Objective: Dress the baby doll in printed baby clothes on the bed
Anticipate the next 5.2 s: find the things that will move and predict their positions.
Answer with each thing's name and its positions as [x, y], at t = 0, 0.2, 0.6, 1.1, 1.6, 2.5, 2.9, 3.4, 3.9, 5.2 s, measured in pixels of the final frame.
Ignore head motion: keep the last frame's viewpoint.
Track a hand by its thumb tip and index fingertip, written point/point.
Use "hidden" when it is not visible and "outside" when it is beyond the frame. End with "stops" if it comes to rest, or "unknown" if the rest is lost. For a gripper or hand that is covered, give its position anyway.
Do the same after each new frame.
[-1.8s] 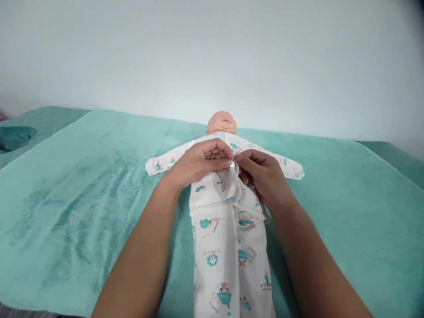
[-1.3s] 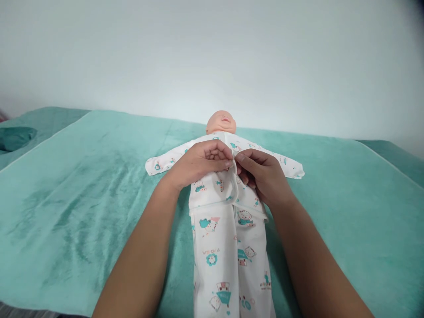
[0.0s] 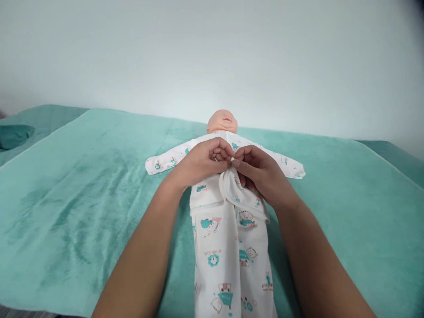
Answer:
left hand: [231, 164]/[234, 159] [233, 164]/[234, 158] [230, 166]/[233, 160] [238, 159]/[233, 158] [234, 168]/[231, 160] [231, 167]/[231, 161] [236, 166]/[233, 163] [234, 164]/[231, 170] [225, 167]/[229, 175] [194, 220]/[204, 208]
right hand: [233, 161]/[236, 161] [232, 161]/[237, 161] [235, 164]/[239, 161] [235, 163]/[236, 161] [234, 163]/[237, 162] [234, 167]/[235, 165] [232, 167]/[234, 166] [232, 167]/[234, 164] [230, 171]/[234, 165] [237, 220]/[236, 205]

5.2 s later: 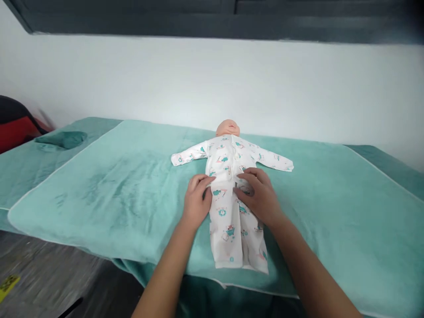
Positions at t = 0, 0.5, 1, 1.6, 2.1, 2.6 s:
left hand: [209, 189]/[216, 181] [206, 191]/[213, 189] [182, 176]/[181, 164] [169, 157]/[172, 150] [171, 156]/[166, 148] [174, 159]/[172, 154]
right hand: [239, 189]/[238, 179] [254, 170]/[252, 175] [269, 173]/[270, 170] [291, 160]/[289, 157] [280, 160]/[277, 153] [272, 168]/[271, 160]

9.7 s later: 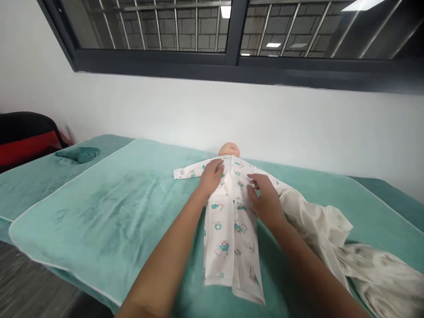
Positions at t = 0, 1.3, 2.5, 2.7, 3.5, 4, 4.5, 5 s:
left hand: [222, 167]/[225, 162] [225, 164]/[232, 159] [225, 162]/[230, 154] [225, 162]/[231, 154] [229, 165]/[233, 164] stops
right hand: [250, 186]/[247, 177] [235, 162]/[231, 161] [230, 157]/[232, 161] [232, 157]/[233, 162] [237, 164]/[238, 161] [233, 167]/[233, 164] stops

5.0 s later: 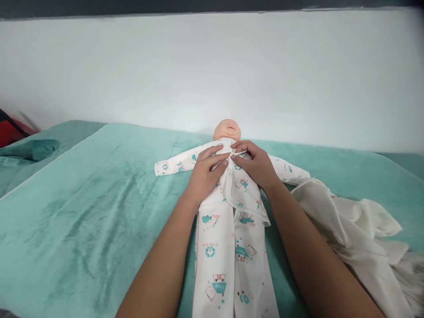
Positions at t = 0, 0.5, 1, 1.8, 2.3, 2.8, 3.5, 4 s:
left hand: [226, 162]/[232, 156] [225, 162]/[234, 156] [225, 163]/[231, 152] [228, 174]/[230, 175] [227, 174]/[227, 176] [229, 173]/[228, 176] [234, 173]/[232, 166] [226, 171]/[225, 163]
right hand: [233, 158]/[237, 156] [232, 160]/[234, 159] [234, 160]/[230, 157] [235, 172]/[234, 173] [231, 170]/[233, 169] [233, 170]/[232, 167] [236, 161]/[233, 165] [250, 143]/[249, 158]

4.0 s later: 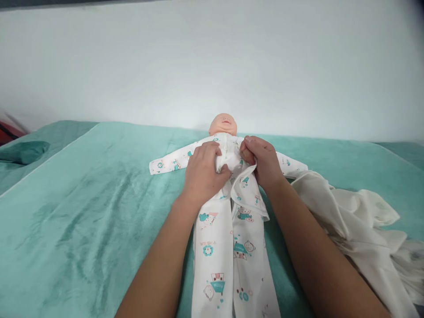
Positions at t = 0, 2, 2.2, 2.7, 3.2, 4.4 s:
white printed baby shirt: [229, 173] [227, 154] [224, 152] [225, 150] [226, 150] [232, 145]
left hand: [222, 167]/[221, 159] [177, 169]/[183, 149] [160, 166]/[170, 152] [195, 158]/[196, 145] [187, 157]/[195, 143] [189, 156]/[190, 147]

